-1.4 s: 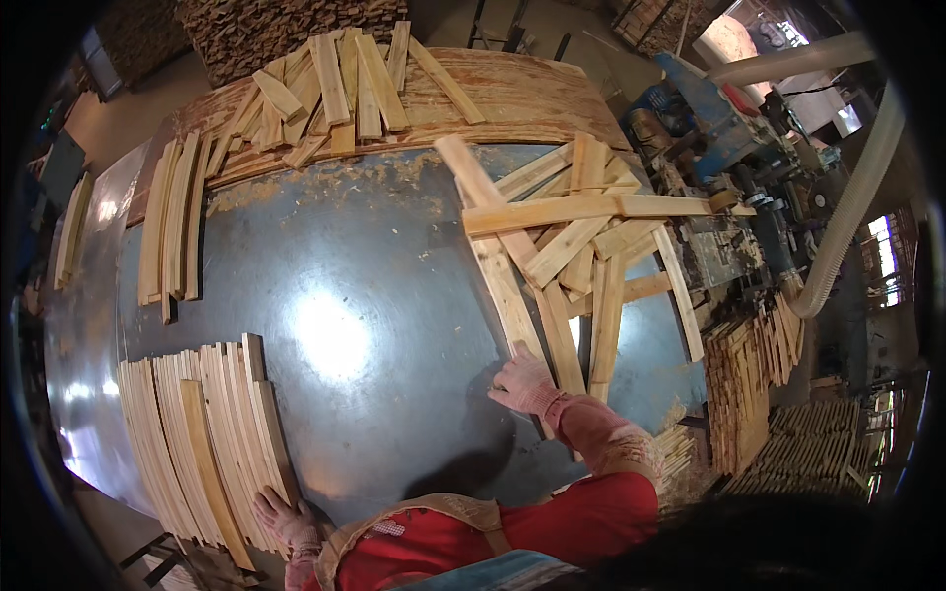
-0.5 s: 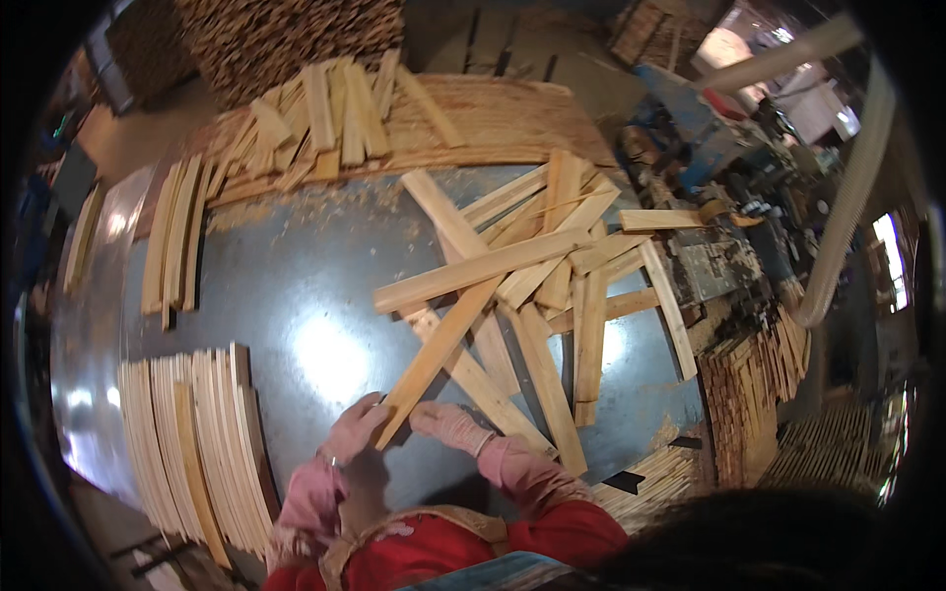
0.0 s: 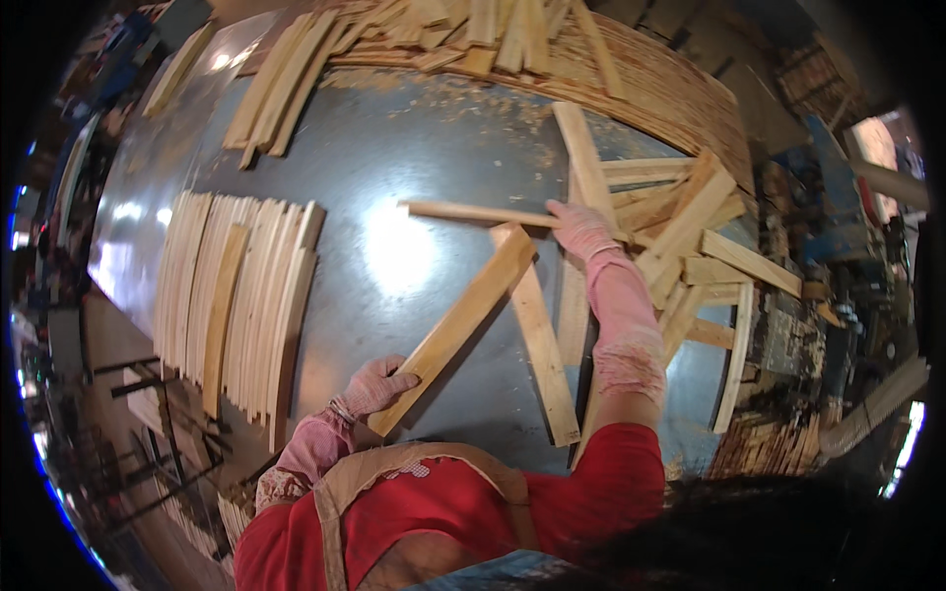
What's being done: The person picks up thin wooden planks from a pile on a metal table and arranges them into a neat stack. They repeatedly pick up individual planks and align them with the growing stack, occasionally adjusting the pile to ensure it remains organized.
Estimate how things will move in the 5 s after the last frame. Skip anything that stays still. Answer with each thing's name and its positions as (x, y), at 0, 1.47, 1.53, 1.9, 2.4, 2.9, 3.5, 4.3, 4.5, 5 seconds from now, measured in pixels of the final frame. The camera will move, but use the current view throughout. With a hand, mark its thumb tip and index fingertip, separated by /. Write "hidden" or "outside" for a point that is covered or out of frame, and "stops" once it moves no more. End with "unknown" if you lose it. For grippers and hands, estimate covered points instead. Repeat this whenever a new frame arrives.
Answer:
golden wooden plank: (452, 331) (293, 343) (293, 343) (293, 343) hidden hidden hidden hidden hidden hidden
pale wooden plank: (495, 217) (405, 189) (402, 183) (374, 257) (301, 335) (299, 344) hidden hidden hidden hidden
pinkish wooden plank: (587, 177) (587, 177) (587, 177) (587, 177) (587, 177) (587, 177) (587, 177) (587, 177) (459, 232) (388, 281)
pale wooden plank: hidden (444, 183) (433, 172) (414, 168) (406, 140) (348, 271) (307, 328) (308, 289) (308, 289) hidden
orange-tinted wooden plank: hidden hidden hidden hidden hidden (392, 243) (309, 329) (306, 294) stops
tan wooden plank: (550, 308) (550, 308) (550, 308) (550, 308) (550, 308) (550, 308) (504, 401) (484, 42) (453, 39) (453, 39)
left hand: (417, 381)/(413, 379) (397, 384)/(388, 362) (400, 372)/(392, 351) (397, 295)/(407, 293) (300, 393)/(272, 374) (357, 361)/(351, 354) (326, 419)/(302, 391) (321, 359)/(297, 326) (320, 367)/(300, 336) (380, 328)/(389, 324)
right hand: (557, 232)/(553, 212) (457, 257)/(485, 216) (456, 271)/(480, 232) (437, 269)/(455, 224) (439, 206)/(458, 173) (397, 283)/(413, 272) (449, 414)/(455, 373) (492, 115)/(533, 89) (469, 240)/(492, 212) (448, 235)/(450, 196)

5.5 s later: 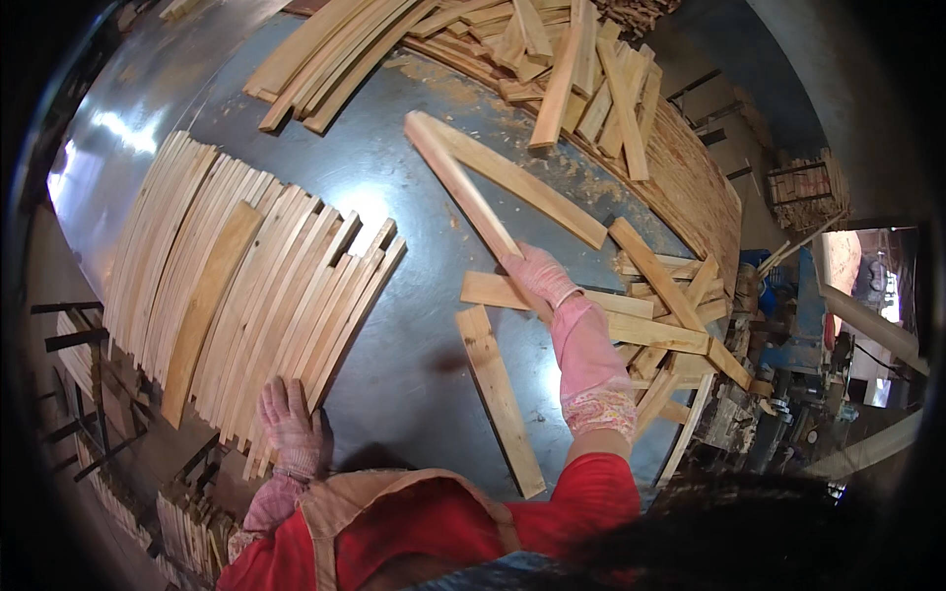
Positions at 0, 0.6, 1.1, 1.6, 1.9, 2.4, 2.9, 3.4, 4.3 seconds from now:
light wooden plank: (476, 207) (372, 322) hidden hidden hidden hidden hidden hidden hidden
thin pale wooden plank: hidden hidden (481, 291) (355, 328) (361, 344) (361, 344) hidden hidden hidden
beige wooden plank: (540, 295) (540, 295) (540, 295) (540, 295) (540, 295) (540, 295) (556, 304) (544, 315) (536, 369)
brownish wooden plank: (650, 334) (650, 334) (650, 334) (627, 339) (525, 343) (511, 364) (662, 122) stops
wide tan wooden plank: hidden hidden hidden hidden (701, 350) (701, 350) (590, 262) (537, 186) (338, 357)
light wooden plank: hidden hidden hidden hidden hidden hidden (712, 347) (712, 347) (364, 374)
left hand: (310, 413)/(293, 381) (324, 407)/(296, 370) (458, 400)/(453, 364) (324, 402)/(304, 367) (465, 427)/(448, 378) (451, 389)/(451, 385) (479, 324)/(482, 286) (483, 336)/(496, 305) (277, 515)/(255, 478)
right hand: (498, 263)/(511, 245) (441, 364)/(436, 338) (468, 309)/(481, 281) (576, 334)/(593, 297) (478, 279)/(486, 281) (455, 431)/(457, 420) (609, 269)/(631, 246) (545, 225)/(562, 186) (391, 331)/(379, 315)

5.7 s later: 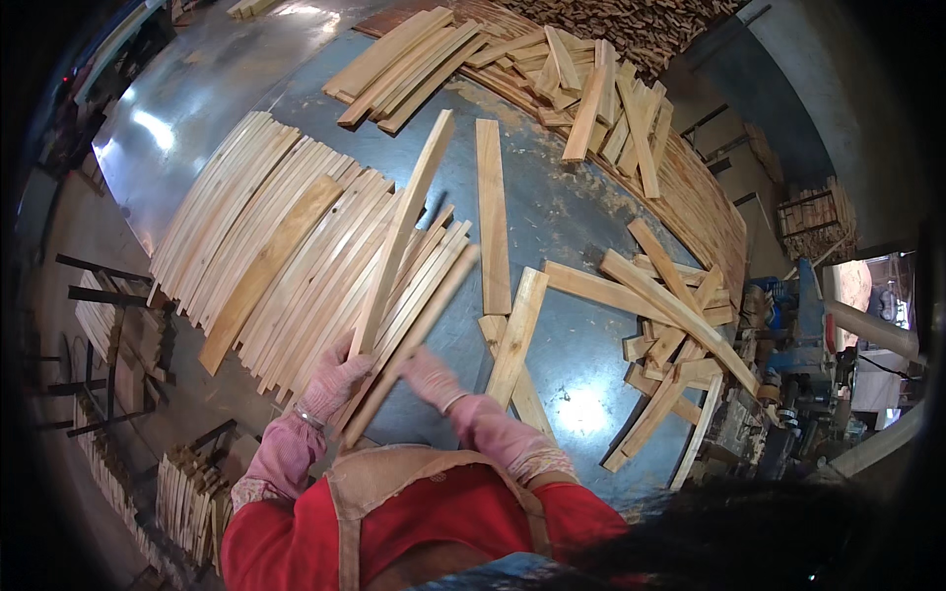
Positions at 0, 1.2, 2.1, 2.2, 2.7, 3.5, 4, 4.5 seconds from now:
knotty pale wooden plank: (525, 392) (525, 392) (481, 343) (440, 302) (438, 308) (438, 308) (438, 308) hidden
light tan wooden plank: (492, 216) (492, 216) (492, 216) (492, 216) (492, 216) (549, 374) (497, 364) (477, 312)
beige wooden plank: (516, 337) (487, 359) (431, 309) (431, 309) hidden hidden hidden hidden
wide tan wooden plank: (401, 236) (331, 292) stops
reddish wooden plank: (658, 298) (658, 298) (658, 298) (658, 298) (658, 298) (539, 364) (467, 342) (429, 331)
golden wooden plank: hidden hidden (657, 297) (657, 297) (606, 242) (689, 342) stops
left hand: (372, 357)/(375, 336) (294, 388)/(277, 349) (400, 391)/(383, 347) (404, 391)/(385, 347) (391, 399)/(381, 356) (445, 405)/(437, 367) (418, 405)/(410, 385) (426, 414)/(410, 369)
right hand: (417, 355)/(424, 352) (470, 362)/(500, 341) (480, 327)/(486, 324) (447, 308)/(452, 307) (607, 271)/(624, 240) (540, 370)/(530, 363) (482, 366)/(486, 361) (453, 362)/(440, 355)

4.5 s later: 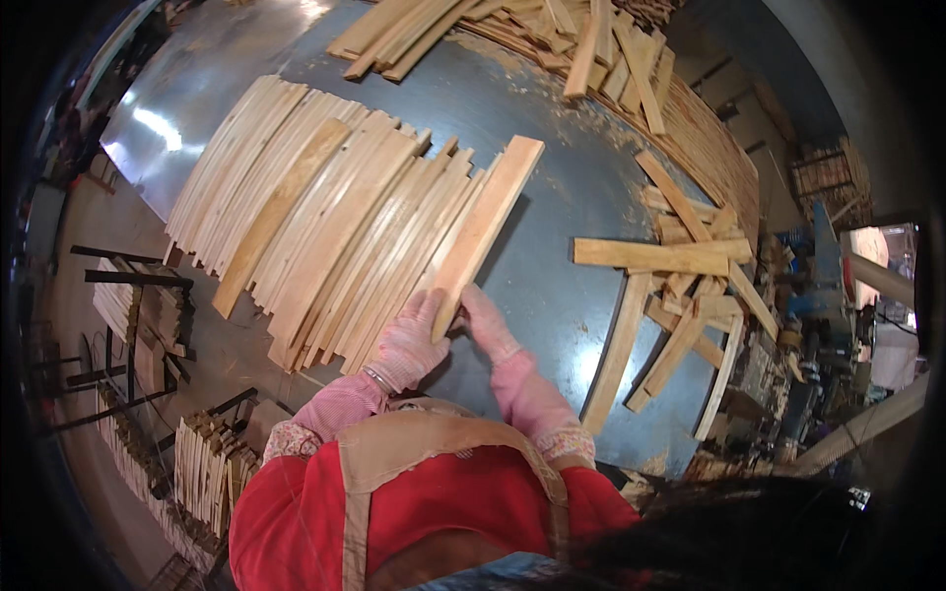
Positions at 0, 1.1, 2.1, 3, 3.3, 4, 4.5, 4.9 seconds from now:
light tan wooden plank: (485, 233) (458, 247) hidden hidden hidden hidden hidden hidden
tan wooden plank: (616, 352) (616, 352) (616, 352) (615, 322) (546, 292) (369, 193) (334, 217) (334, 217)
golden wooden plank: (650, 256) (553, 254) (530, 274) (357, 230) (354, 236) hidden hidden hidden
orange-tinted wooden plank: hidden (673, 249) (577, 268) (450, 277) (450, 277) hidden hidden hidden
reddish knotty wooden plank: hidden (719, 241) (719, 241) (719, 241) (719, 241) (600, 182) (548, 261) (490, 257)
yellowish wooden plank: hidden hidden hidden hidden hidden hidden (570, 227) (549, 285)
left hand: (439, 341)/(421, 295) (465, 335)/(462, 309) (476, 354)/(461, 346) (350, 300)/(340, 274) (528, 337)/(510, 329) (317, 287)/(310, 282) (464, 309)/(447, 279) (453, 339)/(438, 307)
right hand: (464, 287)/(452, 284) (624, 260)/(606, 262) (569, 288)/(564, 262) (586, 356)/(610, 353) (543, 313)/(529, 311) (605, 227)/(612, 197) (553, 269)/(534, 270) (568, 274)/(537, 278)

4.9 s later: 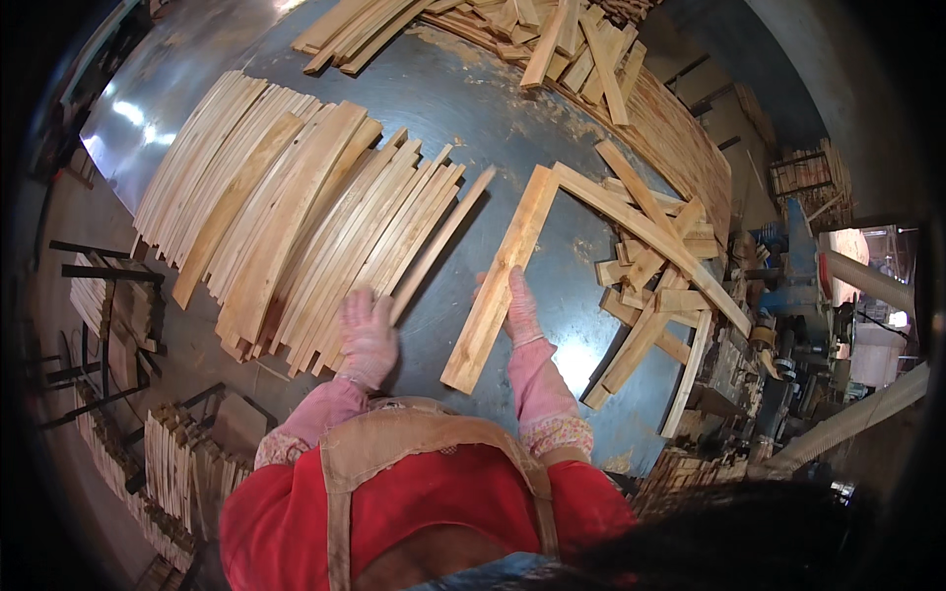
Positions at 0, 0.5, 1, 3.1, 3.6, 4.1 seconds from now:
yellowish wooden plank: (501, 278) (488, 264) (429, 246) hidden hidden hidden
yellow-tan wooden plank: (621, 214) (621, 214) (573, 147) (442, 243) hidden hidden
wide golden wooden plank: hidden hidden (671, 246) (557, 177) (524, 239) (494, 230)
orange-tinted wooden plank: hidden hidden hidden (696, 262) (631, 206) (548, 252)
left hand: (400, 330)/(385, 298) (444, 337)/(426, 280) (400, 323)/(402, 283) (391, 351)/(386, 310) (485, 320)/(487, 314) (443, 336)/(446, 323)
right hand: (519, 266)/(489, 270) (457, 274)/(463, 280) (557, 201)/(567, 179) (576, 228)/(583, 211) (650, 244)/(661, 223) (554, 273)/(544, 259)

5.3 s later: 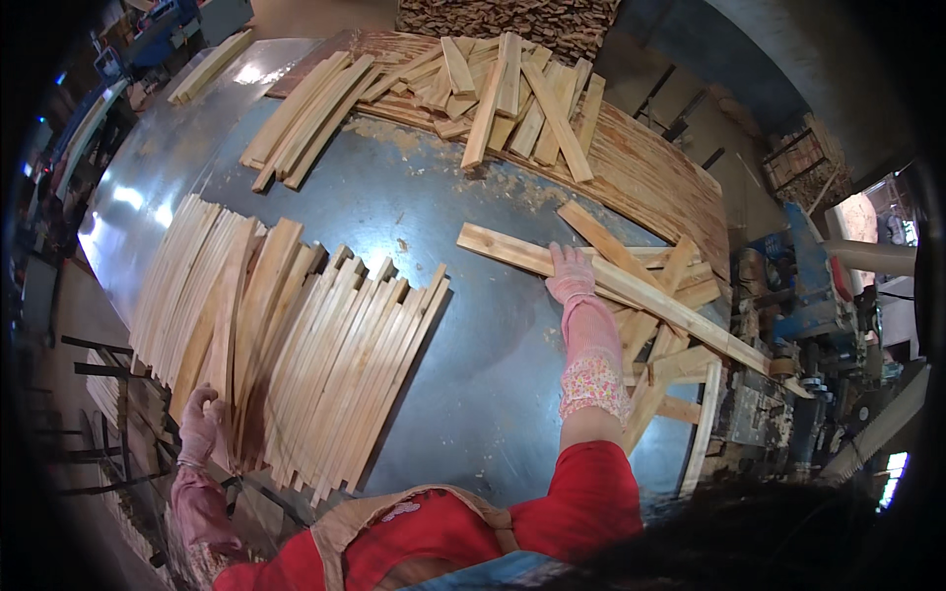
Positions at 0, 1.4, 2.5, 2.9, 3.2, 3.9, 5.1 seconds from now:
pale wooden plank: (544, 262) (418, 375) (413, 387) (411, 397) (415, 393) (416, 391) (301, 295)
pale wooden plank: (702, 328) (702, 328) (551, 276) hidden hidden hidden hidden
left hand: (217, 409)/(211, 389) (281, 426)/(248, 376) (273, 422)/(228, 373) (292, 424)/(245, 379) (285, 417)/(242, 369) (299, 430)/(263, 378) (206, 347)/(187, 309)
right hand: (546, 279)/(553, 242) (407, 424)/(425, 395) (542, 273)/(555, 275) (404, 426)/(429, 396) (406, 418)/(427, 394) (408, 414)/(435, 387) (296, 324)/(329, 309)

